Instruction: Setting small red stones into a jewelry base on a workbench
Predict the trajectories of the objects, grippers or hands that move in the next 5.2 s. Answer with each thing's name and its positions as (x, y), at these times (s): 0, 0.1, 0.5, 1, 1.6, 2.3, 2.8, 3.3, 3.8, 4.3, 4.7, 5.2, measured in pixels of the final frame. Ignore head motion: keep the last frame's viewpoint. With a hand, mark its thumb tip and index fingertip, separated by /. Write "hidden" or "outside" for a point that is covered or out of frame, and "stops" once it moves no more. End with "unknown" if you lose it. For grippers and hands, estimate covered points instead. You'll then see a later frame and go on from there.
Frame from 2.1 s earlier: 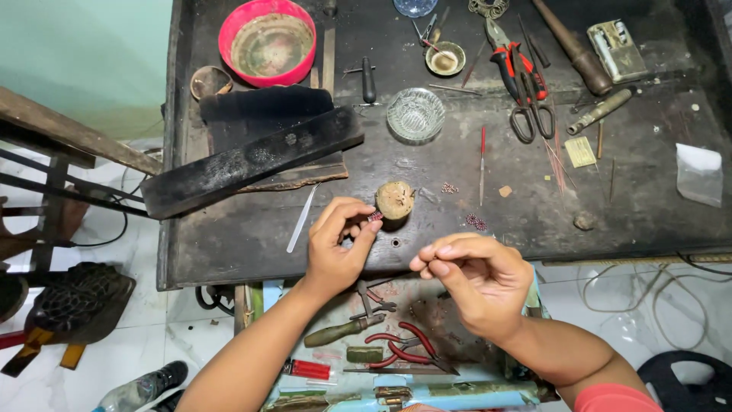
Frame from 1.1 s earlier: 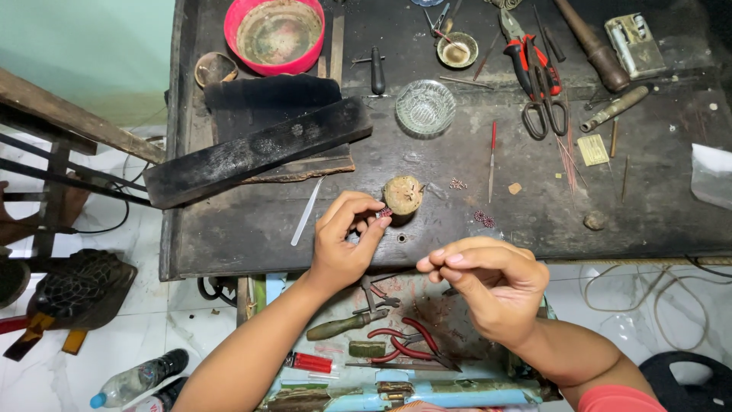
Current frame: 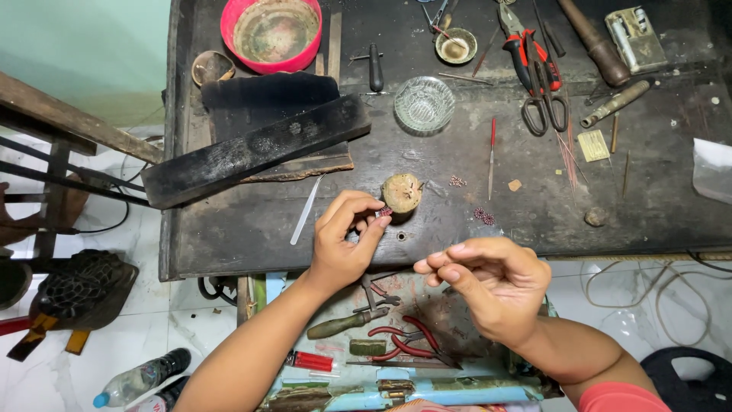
small red-stone jewelry piece: (383, 212) (383, 212) (384, 212) (379, 223) (376, 207) (377, 206) (393, 241) stops
left hand: (384, 217)/(383, 208) (384, 217)/(383, 208) (384, 217)/(383, 208) (383, 230)/(372, 222) (381, 217)/(372, 205) (382, 216)/(375, 199) (400, 255)/(395, 229) (392, 251)/(388, 233) (392, 250)/(387, 236) stops
right hand: (446, 270)/(453, 256) (446, 265)/(459, 252) (446, 265)/(458, 249) (435, 265)/(438, 263) (440, 267)/(454, 250) (438, 271)/(454, 253) (418, 254)/(421, 245) (409, 247)/(407, 249) (409, 250)/(418, 244) (407, 249)/(420, 242) stops

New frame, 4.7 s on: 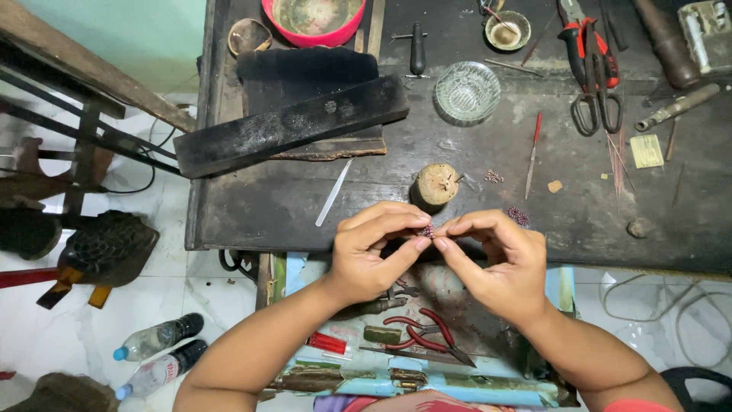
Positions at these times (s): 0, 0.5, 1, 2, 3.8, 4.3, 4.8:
small red-stone jewelry piece: (427, 231) (427, 231) (424, 233) (429, 233) (405, 201) stops
left hand: (426, 237)/(425, 224) (426, 237)/(427, 226) (425, 237)/(425, 227) (429, 238)/(429, 226) (403, 208)/(402, 196) stops
right hand: (441, 239)/(454, 235) (440, 237)/(451, 235) (438, 242)/(449, 236) (441, 240)/(455, 234) (693, 314)/(682, 307) (683, 304)/(680, 292) outside

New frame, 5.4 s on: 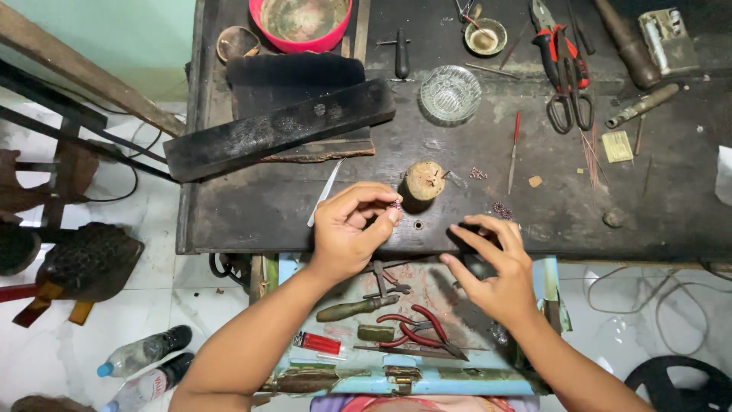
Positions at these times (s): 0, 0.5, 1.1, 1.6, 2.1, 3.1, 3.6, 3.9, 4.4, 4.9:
small red-stone jewelry piece: (396, 205) (402, 223) (418, 253) (425, 261) stops
left hand: (396, 210)/(395, 198) (406, 228)/(402, 215) (418, 257)/(419, 243) (421, 265)/(422, 254) (423, 264)/(424, 253) (422, 261)/(426, 250) stops
right hand: (446, 254)/(451, 229) (445, 250)/(443, 247) (450, 268)/(448, 265) (440, 271)/(453, 268) (439, 270)/(450, 267) (438, 266)/(450, 265) (436, 262)/(445, 260) stops

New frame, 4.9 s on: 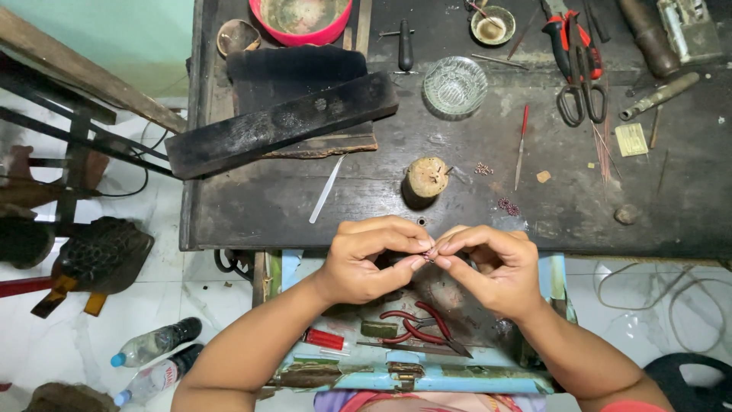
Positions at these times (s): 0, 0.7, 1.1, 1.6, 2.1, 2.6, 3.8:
small red-stone jewelry piece: (427, 255) (401, 212) (400, 210) (409, 219) (428, 232) (429, 230) (423, 222)
left hand: (424, 258)/(425, 252) (398, 217)/(400, 205) (398, 214)/(398, 202) (404, 221)/(409, 208) (423, 235)/(427, 223) (424, 235)/(427, 221) (417, 226)/(419, 214)
right hand: (438, 259)/(445, 256) (476, 220)/(477, 212) (464, 232)/(465, 223) (456, 230)/(454, 226) (445, 233)/(450, 229) (443, 233)/(450, 232) (434, 231)/(436, 230)

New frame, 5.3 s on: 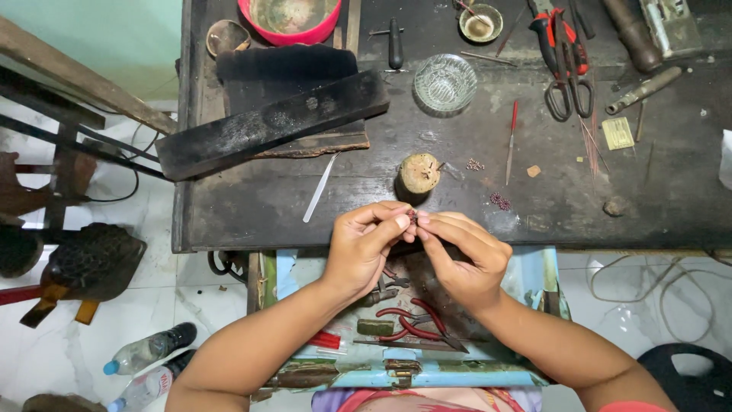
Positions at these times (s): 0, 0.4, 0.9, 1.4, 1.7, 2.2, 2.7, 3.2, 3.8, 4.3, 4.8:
small red-stone jewelry piece: (412, 216) (412, 217) (412, 219) (433, 231) (452, 242) (444, 248) stops
left hand: (406, 220)/(407, 217) (407, 220)/(406, 222) (407, 223)/(407, 224) (423, 240)/(424, 207) (448, 252)/(451, 235) (424, 253)/(434, 240) (420, 261)/(426, 243) (423, 258)/(428, 244) (425, 258)/(435, 247) stops
right hand: (419, 226)/(422, 225) (419, 227)/(419, 226) (420, 228)/(419, 228) (436, 231)/(439, 220) (446, 233)/(467, 227) (445, 266)/(460, 250) (446, 259)/(458, 248) (446, 248)/(454, 244) (443, 237)/(452, 247) stops

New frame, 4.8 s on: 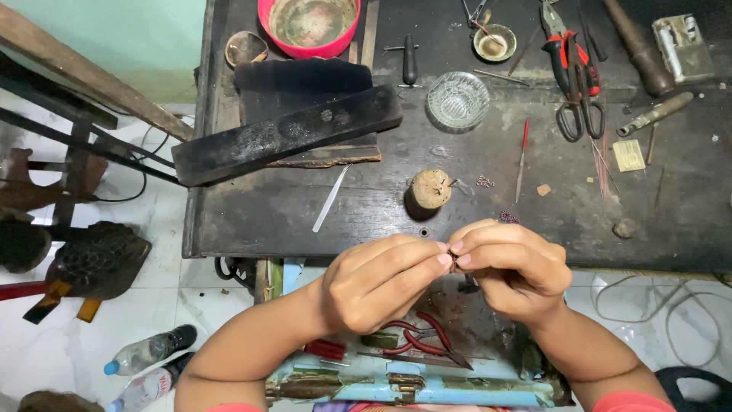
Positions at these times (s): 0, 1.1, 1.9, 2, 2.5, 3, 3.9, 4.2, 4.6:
small red-stone jewelry piece: (452, 262) (450, 256) (448, 259) (448, 259) (445, 257) (443, 255) (449, 247) stops
left hand: (435, 272)/(448, 264) (432, 276)/(447, 265) (431, 280)/(441, 266) (433, 280)/(439, 266) (428, 266)/(439, 256) (426, 266)/(440, 251) (444, 257)/(439, 244) stops

